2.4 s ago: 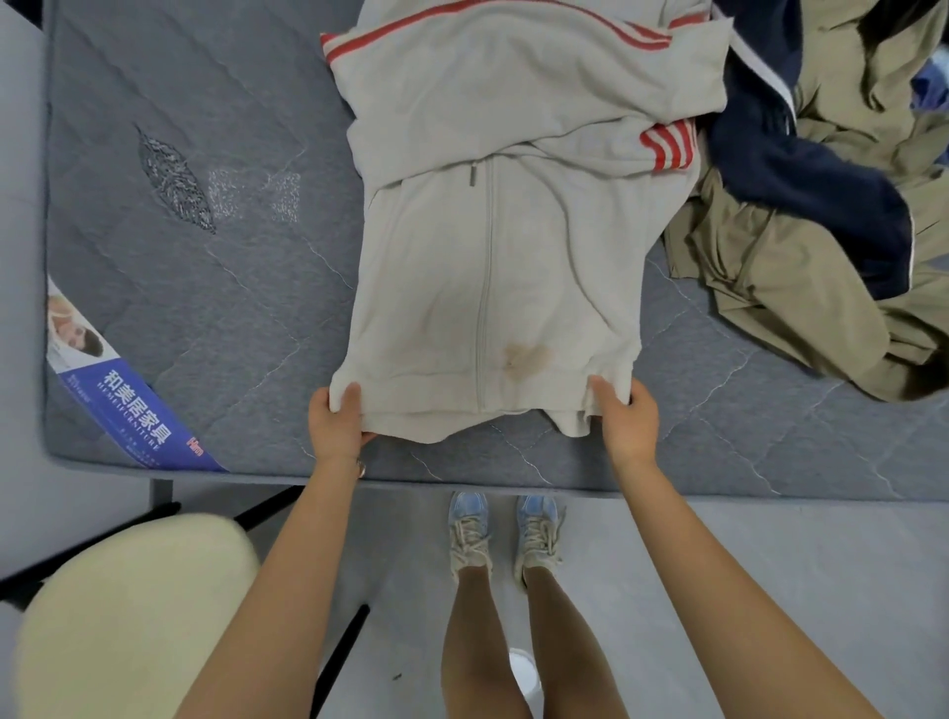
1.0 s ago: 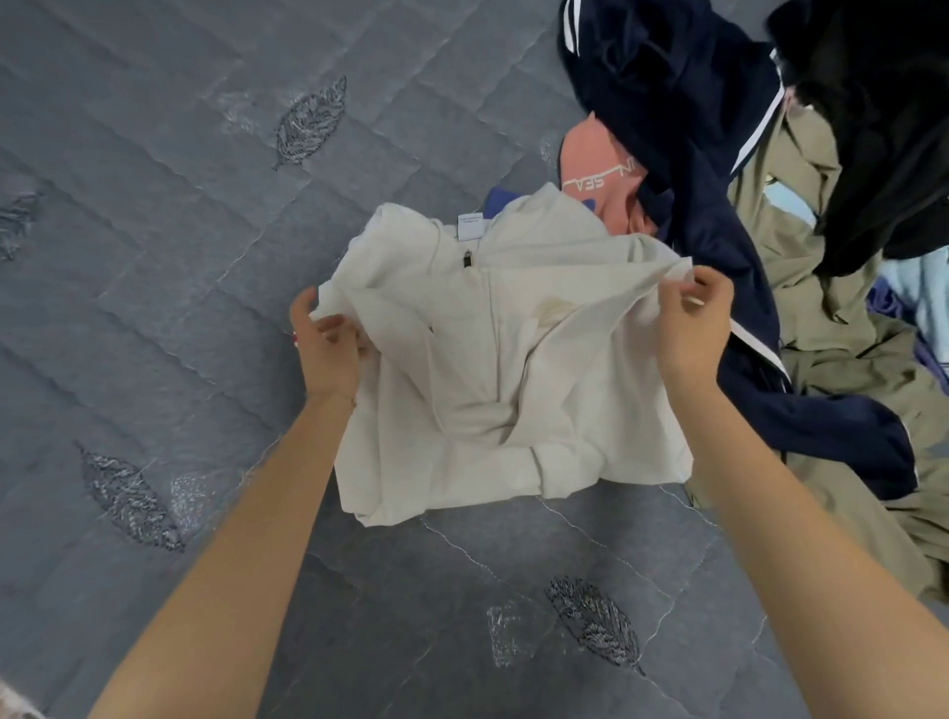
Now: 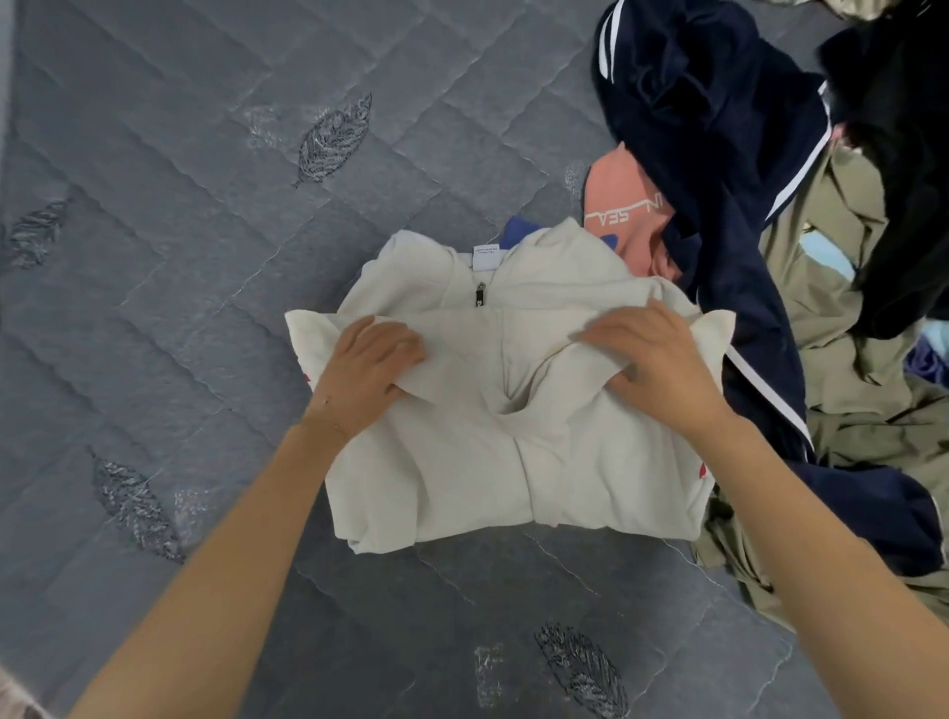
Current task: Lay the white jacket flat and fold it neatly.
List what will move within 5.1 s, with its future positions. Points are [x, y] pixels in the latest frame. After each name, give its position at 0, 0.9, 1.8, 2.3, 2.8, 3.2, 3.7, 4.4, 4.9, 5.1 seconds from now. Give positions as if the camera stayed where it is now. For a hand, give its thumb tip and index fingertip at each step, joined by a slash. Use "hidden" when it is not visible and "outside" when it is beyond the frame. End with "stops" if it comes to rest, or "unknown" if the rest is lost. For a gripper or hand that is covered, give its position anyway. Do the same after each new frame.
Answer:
white hooded jacket with red stripes: [512, 397] [516, 393] [520, 408] [521, 414] [515, 403] [517, 390] [515, 395] [507, 384] [505, 390] [505, 392]
left hand: [399, 370]/[411, 356] [489, 344]/[480, 299] [411, 293]/[416, 330] [382, 296]/[390, 317] [393, 270]/[403, 268] [426, 262]/[433, 241] [405, 252]/[398, 246] [353, 252]/[354, 251] [347, 268]/[362, 277] [362, 242]/[368, 266]
right hand: [622, 377]/[585, 342] [558, 319]/[568, 283] [553, 291]/[567, 317] [609, 275]/[567, 310] [573, 274]/[569, 239] [577, 302]/[557, 277] [585, 216]/[587, 224] [623, 256]/[618, 210] [595, 270]/[594, 233] [579, 227]/[582, 239]

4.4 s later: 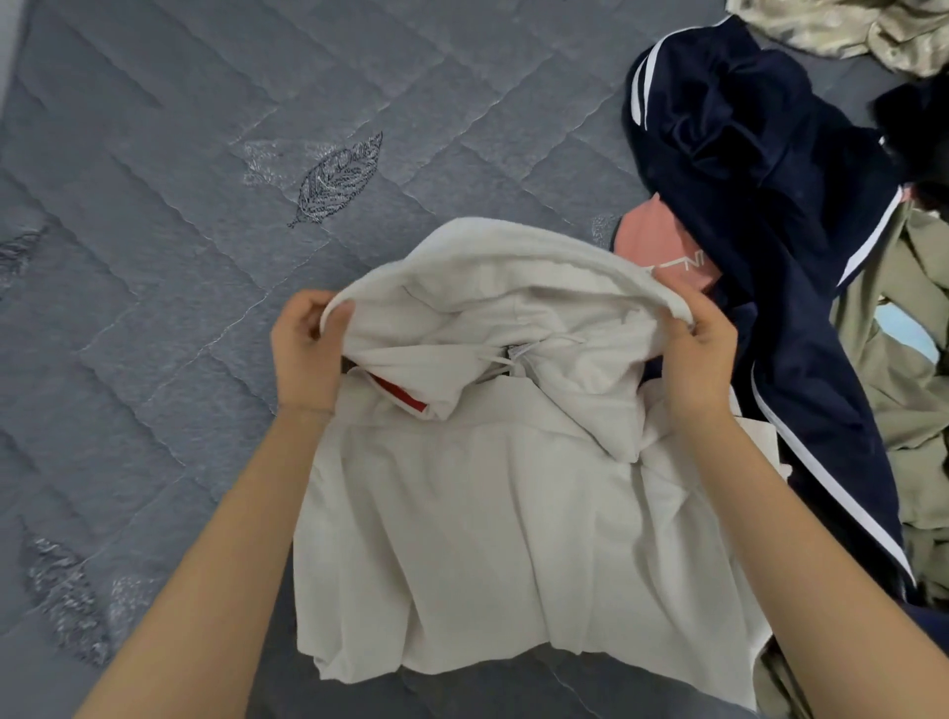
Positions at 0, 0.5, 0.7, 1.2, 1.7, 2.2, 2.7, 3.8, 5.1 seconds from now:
white hooded jacket with red stripes: [522, 474] [518, 480] [518, 480] [518, 483] [519, 482] [529, 477] [526, 572] [532, 527] [394, 598]
left hand: [346, 307]/[346, 308] [339, 323]/[356, 335] [359, 294]/[364, 321] [436, 340]/[428, 324] [402, 300]/[380, 332] [348, 272]/[361, 255] [340, 430]/[350, 424] [705, 708]/[678, 557] [363, 613]/[419, 534]
right hand: [665, 325]/[660, 272] [631, 340]/[630, 297] [612, 288]/[615, 302] [570, 329]/[598, 294] [594, 303]/[608, 317] [693, 312]/[680, 283] [707, 455]/[690, 432] [737, 576]/[761, 541] [444, 524]/[500, 417]

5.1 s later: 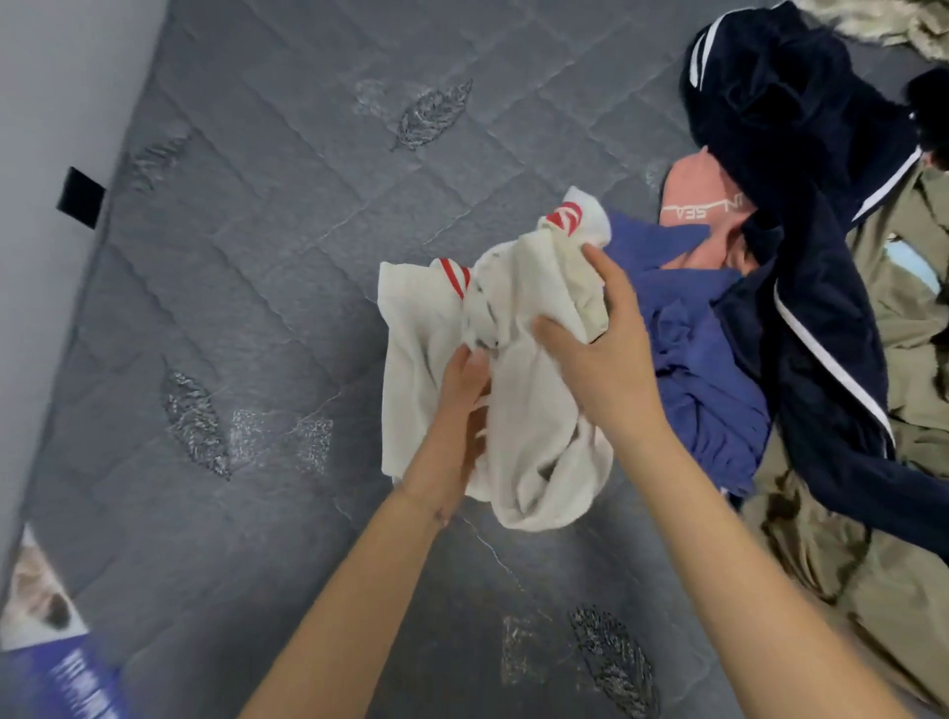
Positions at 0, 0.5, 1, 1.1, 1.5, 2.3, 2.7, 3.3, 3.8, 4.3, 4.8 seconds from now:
white hooded jacket with red stripes: [497, 371] [469, 362] [446, 357] [441, 353] [454, 361] [435, 399] [414, 429] [378, 482] [137, 597] [128, 627] [111, 631]
left hand: [491, 347]/[511, 342] [430, 364]/[440, 347] [388, 354]/[358, 313] [451, 346]/[435, 295] [451, 361]/[417, 312] [330, 406]/[327, 392] [283, 431]/[302, 460] [277, 483]/[292, 491] [33, 572]/[7, 614] [22, 608]/[8, 598] [116, 596]/[120, 534]
right hand: [539, 319]/[587, 248] [503, 330]/[514, 278] [447, 340]/[457, 291] [460, 319]/[470, 278] [475, 321]/[497, 276] [498, 371]/[537, 368] [476, 402]/[497, 353] [450, 450]/[469, 425] [224, 590]/[249, 542] [207, 604]/[275, 533] [201, 605]/[214, 523]

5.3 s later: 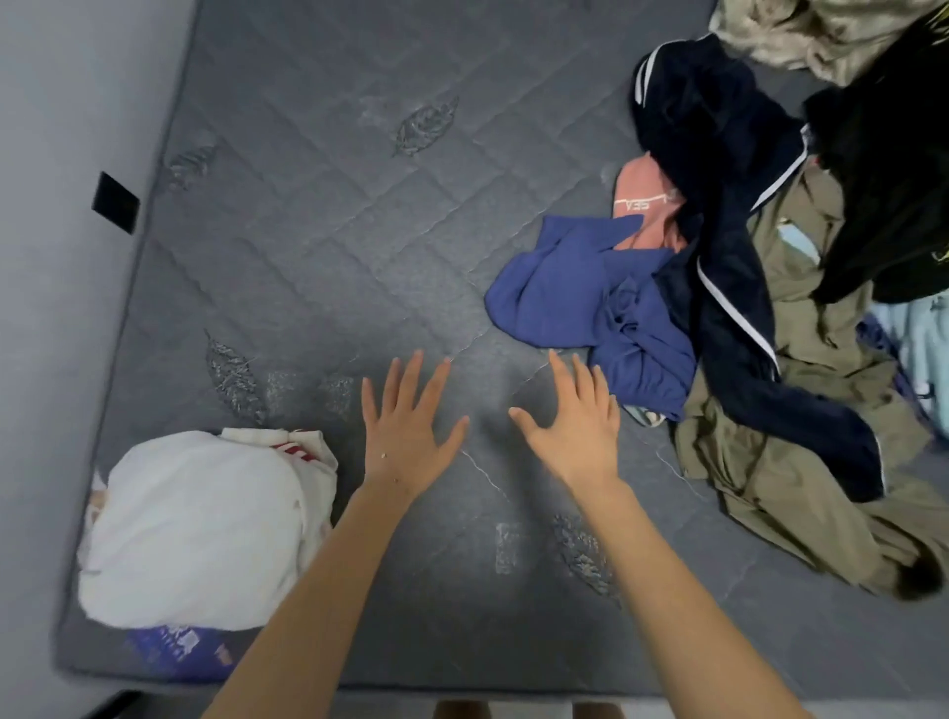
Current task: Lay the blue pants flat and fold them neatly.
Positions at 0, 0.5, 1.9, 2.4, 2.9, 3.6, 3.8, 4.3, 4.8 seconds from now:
blue pants: [596, 308] [596, 308] [652, 284] [858, 223] hidden hidden hidden hidden hidden
left hand: [462, 416]/[442, 359] [619, 390]/[599, 328] [698, 314]/[683, 323] outside unknown
right hand: [513, 405]/[557, 347] [678, 403]/[729, 343] [757, 357]/[763, 368] unknown

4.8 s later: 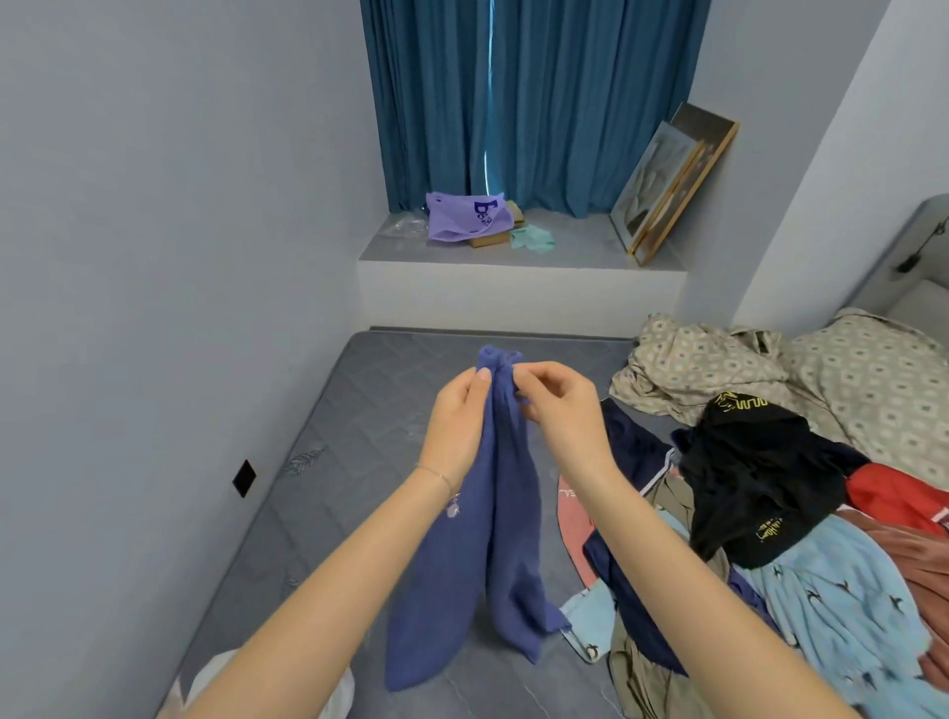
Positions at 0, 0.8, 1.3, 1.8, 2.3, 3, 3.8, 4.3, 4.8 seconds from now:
blue pants: [477, 526] [482, 505] [504, 483] [589, 572] [643, 644] [635, 637] [592, 630] [576, 635] [582, 625]
left hand: [489, 373]/[507, 393] [481, 390]/[493, 386] [427, 425]/[440, 426] [543, 526]/[529, 538] [639, 613]/[635, 620] [626, 604]/[623, 574] [464, 606]/[458, 575] [424, 579]/[422, 579] [497, 570]/[498, 572]
right hand: [516, 377]/[505, 384] [487, 389]/[502, 389] [574, 414]/[594, 429] [661, 545]/[695, 571] [763, 647]/[769, 667] [694, 621]/[719, 610] [519, 604]/[537, 575] [533, 596]/[532, 601] [502, 596]/[506, 588]

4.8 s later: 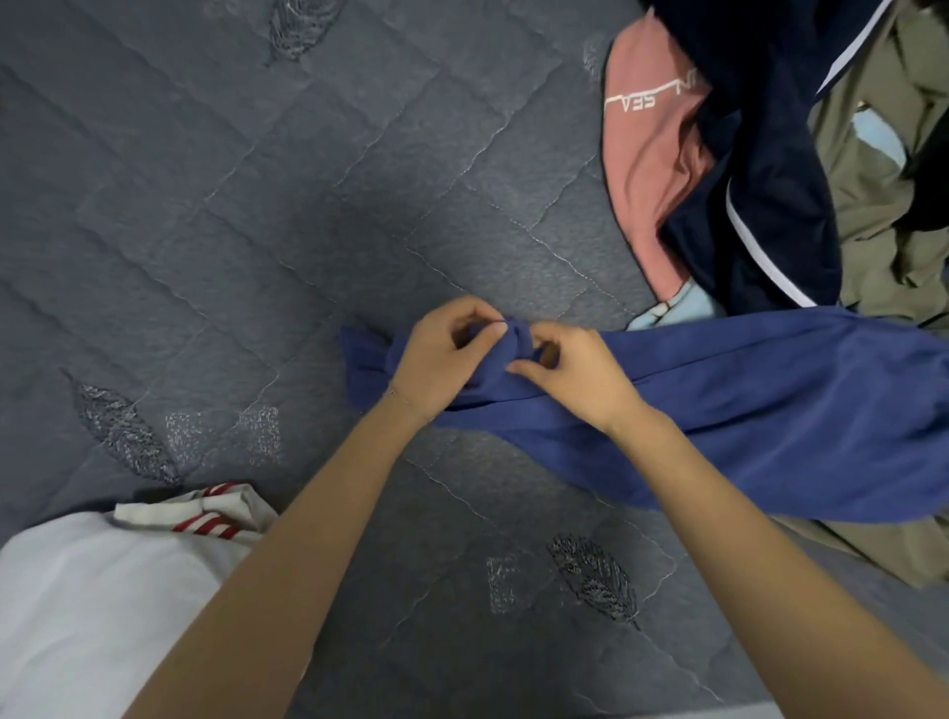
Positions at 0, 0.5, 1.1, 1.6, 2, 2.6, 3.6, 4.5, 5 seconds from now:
blue pants: [697, 415] [706, 409] [713, 419] [742, 415] [765, 433] [800, 472] [800, 417] [809, 410] [835, 412]
left hand: [495, 326]/[498, 331] [406, 390]/[406, 365] [365, 378]/[367, 377] [420, 441]/[418, 408] [381, 458]/[382, 444] [323, 430]/[331, 466] [933, 469]/[938, 435] [793, 308]/[786, 297] [622, 268]/[617, 271]
right hand: [511, 366]/[516, 348] [764, 276]/[752, 271] [687, 287]/[686, 262] [658, 411]/[662, 352] [722, 430]/[727, 435] [767, 431]/[767, 436] [912, 443]/[925, 460] outside [761, 412]/[765, 369]

